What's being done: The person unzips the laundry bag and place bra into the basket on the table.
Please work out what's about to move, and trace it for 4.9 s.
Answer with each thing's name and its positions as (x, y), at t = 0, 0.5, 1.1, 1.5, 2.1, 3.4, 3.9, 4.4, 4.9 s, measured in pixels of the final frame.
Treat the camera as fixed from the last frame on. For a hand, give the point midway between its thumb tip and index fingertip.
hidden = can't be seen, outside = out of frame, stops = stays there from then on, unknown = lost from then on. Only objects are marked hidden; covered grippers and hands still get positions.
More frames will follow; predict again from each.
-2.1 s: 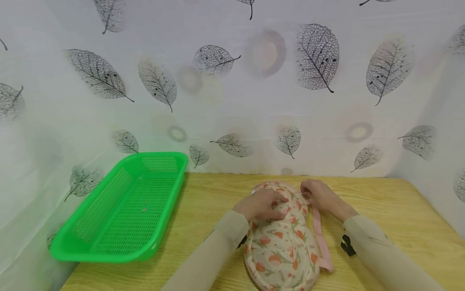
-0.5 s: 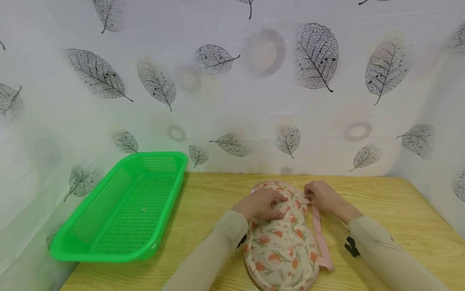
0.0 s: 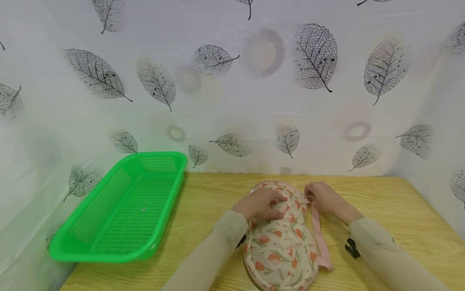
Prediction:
right hand: (308, 199) (308, 200) (309, 201) (310, 202) (310, 204) (311, 208) (312, 210) stops

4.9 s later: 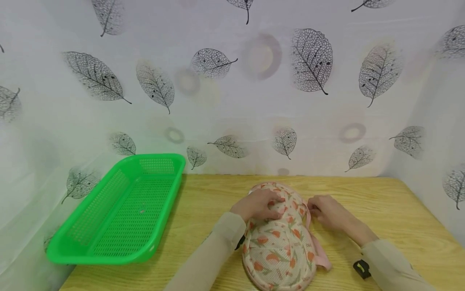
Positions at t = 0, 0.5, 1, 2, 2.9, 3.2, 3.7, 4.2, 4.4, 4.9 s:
right hand: (310, 214) (311, 214) (311, 216) (311, 218) (310, 221) (310, 221) (309, 223) stops

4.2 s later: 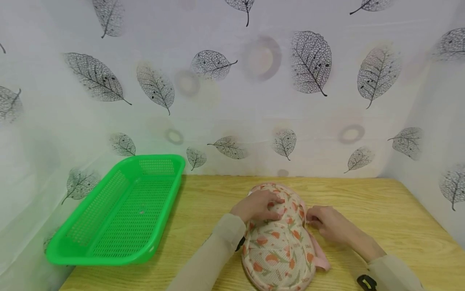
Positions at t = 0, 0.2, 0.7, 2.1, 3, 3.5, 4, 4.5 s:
pink floral mesh laundry bag: (278, 233) (278, 233) (278, 233) (279, 225) (279, 226) (279, 226) (278, 225) (277, 221)
left hand: (282, 210) (283, 210) (282, 209) (280, 200) (281, 201) (281, 201) (280, 200) (279, 197)
right hand: (308, 225) (308, 225) (308, 225) (305, 217) (305, 220) (305, 221) (304, 220) (303, 217)

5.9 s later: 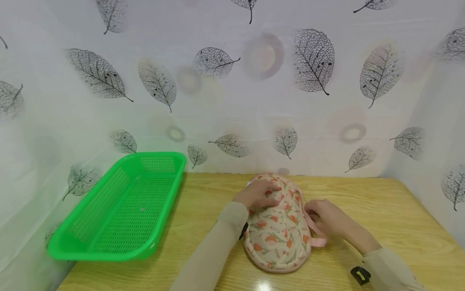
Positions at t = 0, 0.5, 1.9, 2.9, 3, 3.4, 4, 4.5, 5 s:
right hand: (306, 218) (307, 221) (298, 200) (302, 204) (303, 205) (306, 208) stops

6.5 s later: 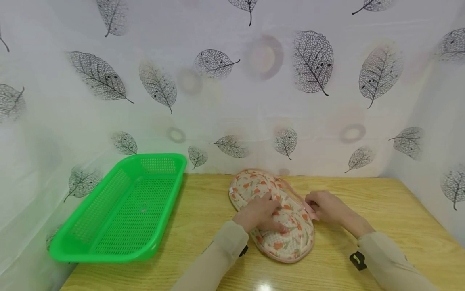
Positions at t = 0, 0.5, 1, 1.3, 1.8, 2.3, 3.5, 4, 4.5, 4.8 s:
right hand: (309, 211) (311, 212) (312, 213) (311, 213) (312, 214) (315, 214) (317, 218) stops

